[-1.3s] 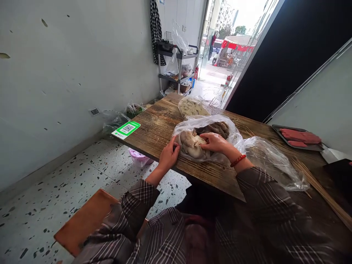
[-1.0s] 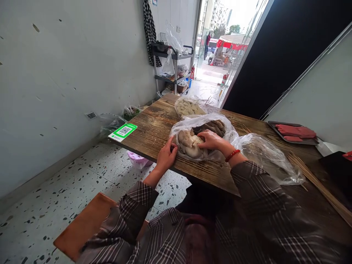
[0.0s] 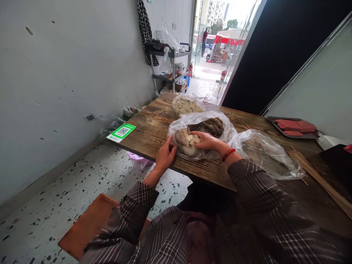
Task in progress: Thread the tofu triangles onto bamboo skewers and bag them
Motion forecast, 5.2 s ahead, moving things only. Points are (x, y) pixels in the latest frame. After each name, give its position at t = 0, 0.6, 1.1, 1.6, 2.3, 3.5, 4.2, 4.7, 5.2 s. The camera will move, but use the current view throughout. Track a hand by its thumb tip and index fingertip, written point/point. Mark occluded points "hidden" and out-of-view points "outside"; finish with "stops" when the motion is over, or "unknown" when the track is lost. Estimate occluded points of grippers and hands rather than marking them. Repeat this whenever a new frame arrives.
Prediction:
pale oyster mushroom cluster: (187, 142) (191, 139) (190, 140) (193, 136) stops
red-handled scissors: hidden hidden hidden hidden hidden hidden hidden (283, 173) (227, 168)
large oyster mushroom piece: hidden hidden hidden hidden (210, 140) (213, 154) (213, 154) (211, 153) (208, 152)
left hand: (176, 147)/(173, 135) (176, 148)/(174, 136) (177, 148)/(175, 136) (177, 148)/(176, 137) (198, 141)/(195, 131) (215, 155)/(212, 152) (215, 154)/(212, 150) (214, 153)/(213, 149) (211, 150)/(209, 148)
right hand: (195, 146)/(190, 134) (200, 144)/(197, 133) (202, 143)/(194, 139) (203, 140)/(198, 140) (219, 137)/(214, 134) outside unknown

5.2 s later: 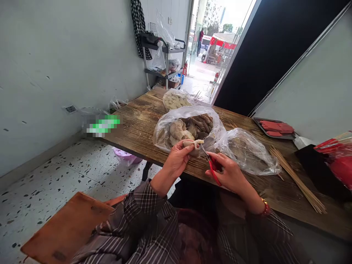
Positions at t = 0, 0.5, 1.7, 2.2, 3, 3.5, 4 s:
red-handled scissors: (211, 164) (206, 159) (217, 155) (218, 165) hidden hidden hidden
large oyster mushroom piece: (193, 147) (192, 145) (188, 148) (186, 151) (207, 155) (205, 155) (211, 159)
left hand: (196, 145)/(194, 144) (195, 145)/(192, 143) (194, 149)/(191, 138) (188, 154)/(188, 143) (202, 155)/(202, 152) (210, 162)/(207, 159) (214, 167)/(213, 166)
right hand: (206, 171)/(205, 153) (200, 161)/(200, 149) (211, 158)/(212, 145) (222, 169)/(215, 164) (208, 160)/(212, 145) (209, 162)/(211, 146) (217, 167)/(215, 152)

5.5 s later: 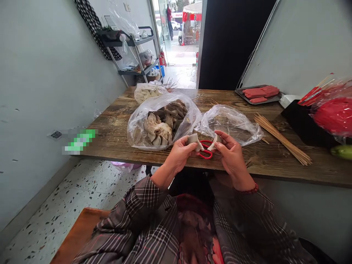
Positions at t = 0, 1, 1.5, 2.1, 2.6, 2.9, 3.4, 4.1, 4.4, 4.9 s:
red-handled scissors: (203, 149) (197, 151) (198, 153) (205, 161) (207, 161) (205, 161) (199, 164) (179, 148) (167, 141) (164, 136)
large oyster mushroom piece: (194, 142) (218, 121) stops
torn oyster mushroom half: (216, 141) (228, 126) stops
left hand: (200, 144)/(197, 142) (186, 152)/(188, 150) (151, 138)/(144, 127) (156, 137)/(150, 127) (152, 134)/(148, 132) (154, 137)/(151, 138) stops
right hand: (214, 143)/(215, 132) (204, 154)/(200, 149) (204, 155)/(202, 151) (214, 165)/(210, 157) (218, 166)/(214, 159) (214, 168)/(211, 159) (211, 171)/(204, 161) (179, 160)/(178, 148) (163, 143)/(170, 152) (159, 134)/(167, 147)

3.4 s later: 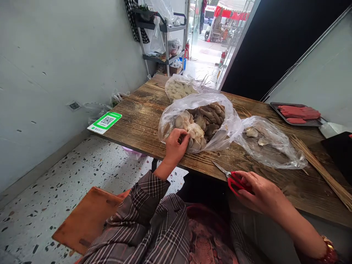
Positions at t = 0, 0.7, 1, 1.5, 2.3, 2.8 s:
red-handled scissors: (231, 177) (224, 158) (212, 146) (208, 139) (224, 144) (241, 148)
small oyster mushroom piece: hidden (187, 136) (186, 135) (185, 135) (179, 133) (268, 123)
left hand: (188, 136)/(188, 136) (188, 135)/(189, 135) (186, 134)/(185, 134) (186, 135)/(185, 134) (180, 132)/(176, 133) (262, 125)/(270, 122)
right hand: (242, 188)/(235, 174) (222, 170)/(216, 155) (210, 148)/(206, 157) (205, 136)/(205, 151) (225, 145)/(210, 144) (239, 139)/(227, 144)

